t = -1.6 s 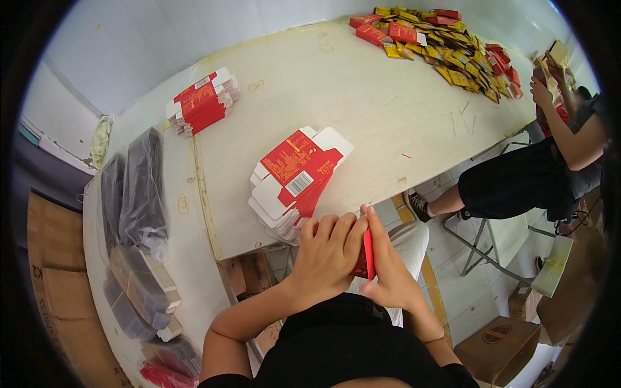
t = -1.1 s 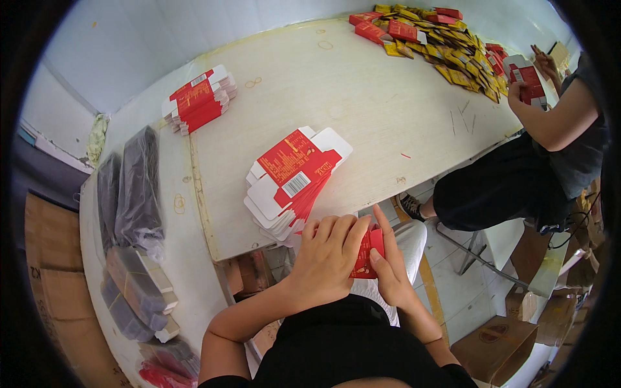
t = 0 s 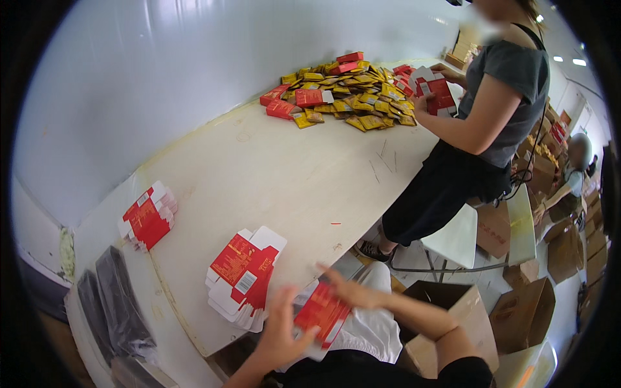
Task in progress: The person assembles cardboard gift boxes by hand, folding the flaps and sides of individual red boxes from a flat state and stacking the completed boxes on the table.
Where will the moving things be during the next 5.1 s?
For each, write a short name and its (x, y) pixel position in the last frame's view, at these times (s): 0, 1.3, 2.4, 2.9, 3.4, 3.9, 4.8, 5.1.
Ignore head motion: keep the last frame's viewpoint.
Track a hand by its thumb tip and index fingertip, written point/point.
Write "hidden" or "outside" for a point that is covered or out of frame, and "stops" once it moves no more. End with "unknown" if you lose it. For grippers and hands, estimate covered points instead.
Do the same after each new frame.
red cardboard gift box: (321, 314) (334, 117) stops
red cardboard gift box: (243, 267) (252, 259) (218, 259) (221, 243) (243, 234) (276, 226) (307, 221) (308, 222)
left hand: (315, 330)/(291, 287) (252, 285)/(236, 240) (244, 282)/(204, 236) (244, 272)/(225, 226) (280, 269)/(255, 224) (308, 260)/(283, 216) (322, 260)/(302, 212) (321, 263)/(307, 221)
right hand: (329, 283)/(322, 260) (380, 293)/(378, 286) (261, 276)/(252, 263) (267, 249)/(266, 251) (267, 225)/(253, 216) (289, 222)/(274, 215) (320, 244)/(305, 209) (315, 235)/(304, 204)

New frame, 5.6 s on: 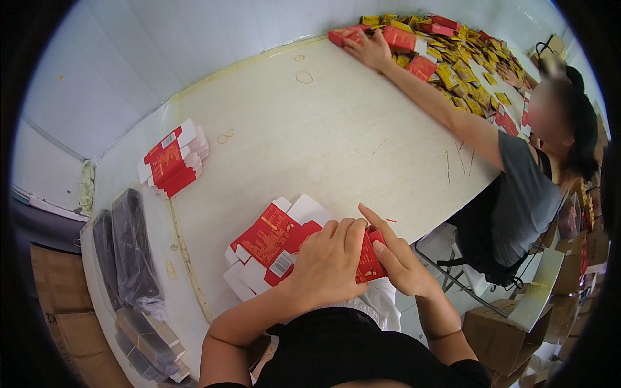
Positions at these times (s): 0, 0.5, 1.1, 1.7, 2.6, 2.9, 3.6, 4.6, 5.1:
red cardboard gift box: (367, 257) (362, 249) (374, 157) (438, 66) stops
red cardboard gift box: (271, 241) (271, 241) (278, 235) (291, 232) (325, 247) (327, 245) (337, 247) (310, 251) (360, 207)
left hand: (359, 273)/(361, 224) (364, 266)/(360, 228) (298, 262)/(267, 205) (298, 269)/(274, 207) (338, 260)/(329, 233) (338, 263)/(341, 232) (341, 258)/(328, 210) (349, 252)/(339, 214) (284, 267)/(255, 213)
right hand: (377, 244)/(365, 205) (357, 256)/(365, 212) (410, 142)/(407, 136) (350, 236)/(348, 208) (354, 254)/(337, 212) (341, 247)/(345, 207) (339, 259)/(337, 208) (332, 277)/(347, 211) (389, 192)/(377, 167)

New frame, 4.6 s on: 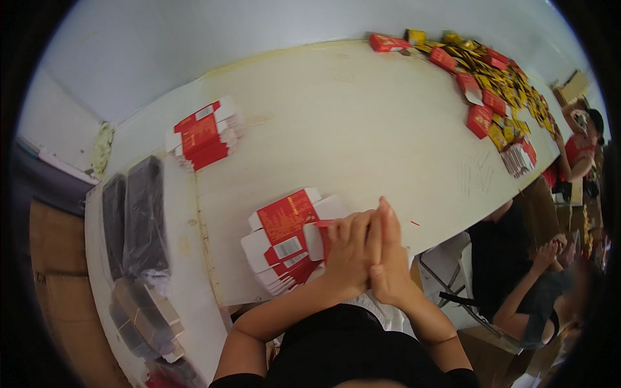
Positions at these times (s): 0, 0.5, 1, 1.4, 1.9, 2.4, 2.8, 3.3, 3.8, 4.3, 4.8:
red cardboard gift box: (340, 241) (394, 207) (372, 206) (368, 223) (367, 224) (373, 227) (477, 128) hidden hidden hidden hidden
red cardboard gift box: (288, 225) (288, 225) (288, 225) (288, 225) (288, 225) (288, 225) (288, 225) (306, 233) (311, 232) (316, 240) (352, 245)
left hand: (380, 245)/(380, 206) (312, 254)/(294, 195) (345, 237)/(315, 178) (359, 249)/(339, 191) (353, 250)/(364, 209) (354, 265)/(340, 194) (308, 252)/(288, 193) (300, 262)/(294, 200) (310, 260)/(303, 209) (329, 250)/(323, 204) (355, 261)/(353, 214)
right hand: (369, 264)/(388, 204) (421, 195)/(411, 171) (433, 193)/(395, 166) (421, 208)/(394, 174) (413, 214)/(393, 178) (394, 231)/(399, 184) (495, 128)/(483, 129) (465, 149)/(461, 143) (362, 225)/(360, 202) (360, 227)/(357, 196) (375, 235)/(363, 205)

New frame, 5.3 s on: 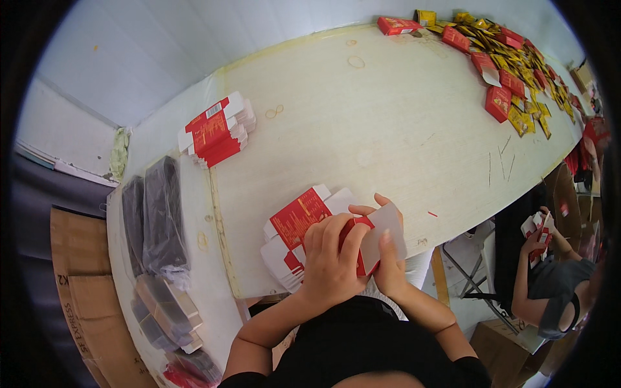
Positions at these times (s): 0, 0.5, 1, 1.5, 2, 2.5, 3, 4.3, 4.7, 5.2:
red cardboard gift box: (359, 244) (345, 244) (360, 244) (357, 243) (508, 50) (521, 64) stops
red cardboard gift box: (299, 220) (299, 220) (299, 220) (299, 220) (299, 220) (324, 229) (343, 232) (361, 246) (364, 246) (373, 246)
left hand: (364, 254)/(366, 224) (370, 256)/(368, 216) (354, 251)/(359, 214) (357, 246)/(369, 219) (329, 254)/(305, 187) (324, 256)/(312, 204) (347, 253)/(328, 198) (373, 260)/(379, 223) (372, 252)/(367, 207) (380, 255)/(371, 209)
right hand: (381, 232)/(375, 196) (364, 258)/(367, 203) (386, 241)/(387, 197) (375, 248)/(394, 204) (539, 99)/(520, 94) (430, 177)/(429, 159) (383, 233)/(375, 225) (408, 224)/(390, 194) (356, 267)/(378, 197) (384, 252)/(382, 200)

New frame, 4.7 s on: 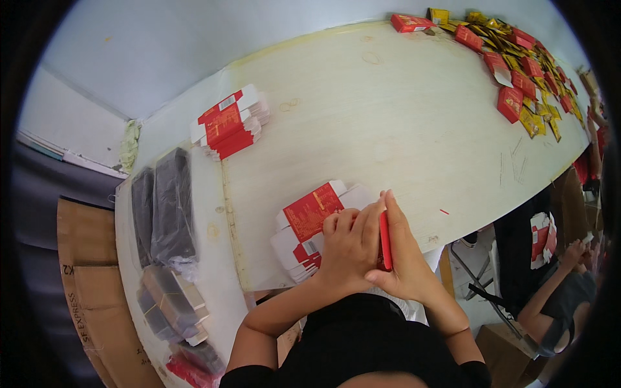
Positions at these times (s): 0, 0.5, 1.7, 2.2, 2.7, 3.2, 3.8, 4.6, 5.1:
red cardboard gift box: (378, 241) (385, 241) (377, 238) (554, 58) hidden hidden hidden hidden hidden
red cardboard gift box: (312, 216) (312, 216) (312, 216) (312, 216) (337, 220) (345, 231) (367, 241) (380, 239) (382, 245)
left hand: (384, 248)/(382, 202) (393, 251)/(386, 204) (398, 250)/(385, 210) (335, 243)/(315, 184) (343, 247)/(328, 190) (354, 254)/(346, 206) (377, 261)/(387, 221) (379, 248)/(384, 203) (381, 249)/(382, 207)
right hand: (370, 262)/(393, 192) (397, 248)/(397, 195) (381, 254)/(386, 206) (550, 105)/(535, 104) (453, 187)/(448, 173) (397, 240)/(399, 237) (404, 243)/(411, 209) (368, 257)/(384, 195) (384, 245)/(386, 197)

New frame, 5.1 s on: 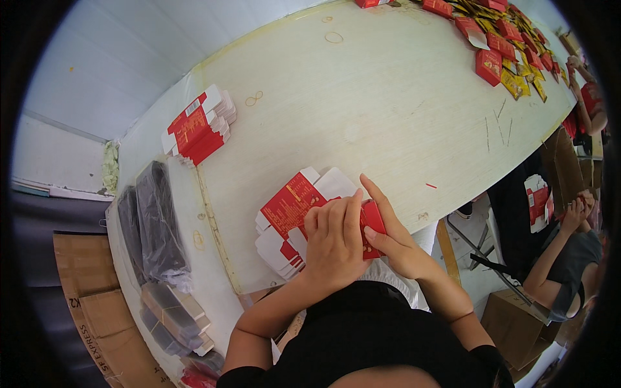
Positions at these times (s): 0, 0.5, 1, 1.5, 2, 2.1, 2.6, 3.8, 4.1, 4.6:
red cardboard gift box: (365, 231) (363, 232) (366, 228) (360, 222) (360, 230) (365, 216) (500, 11) hidden hidden hidden
red cardboard gift box: (292, 209) (292, 209) (292, 209) (292, 209) (292, 209) (292, 209) (310, 216) (337, 227) (343, 233) (349, 233)
left hand: (367, 235)/(358, 191) (371, 235)/(358, 199) (370, 231)/(358, 195) (372, 226)/(364, 193) (376, 244)/(366, 196) (368, 251)/(354, 197) (317, 244)/(288, 186) (343, 229)/(339, 199) (358, 237)/(348, 203) (367, 244)/(367, 212)
right hand: (366, 231)/(362, 179) (371, 233)/(366, 183) (380, 209)/(359, 179) (365, 232)/(369, 184) (364, 223)/(349, 196) (387, 191)/(373, 164) (509, 69)/(506, 70) (406, 214)/(378, 180) (418, 238)/(376, 180) (408, 242)/(377, 179)

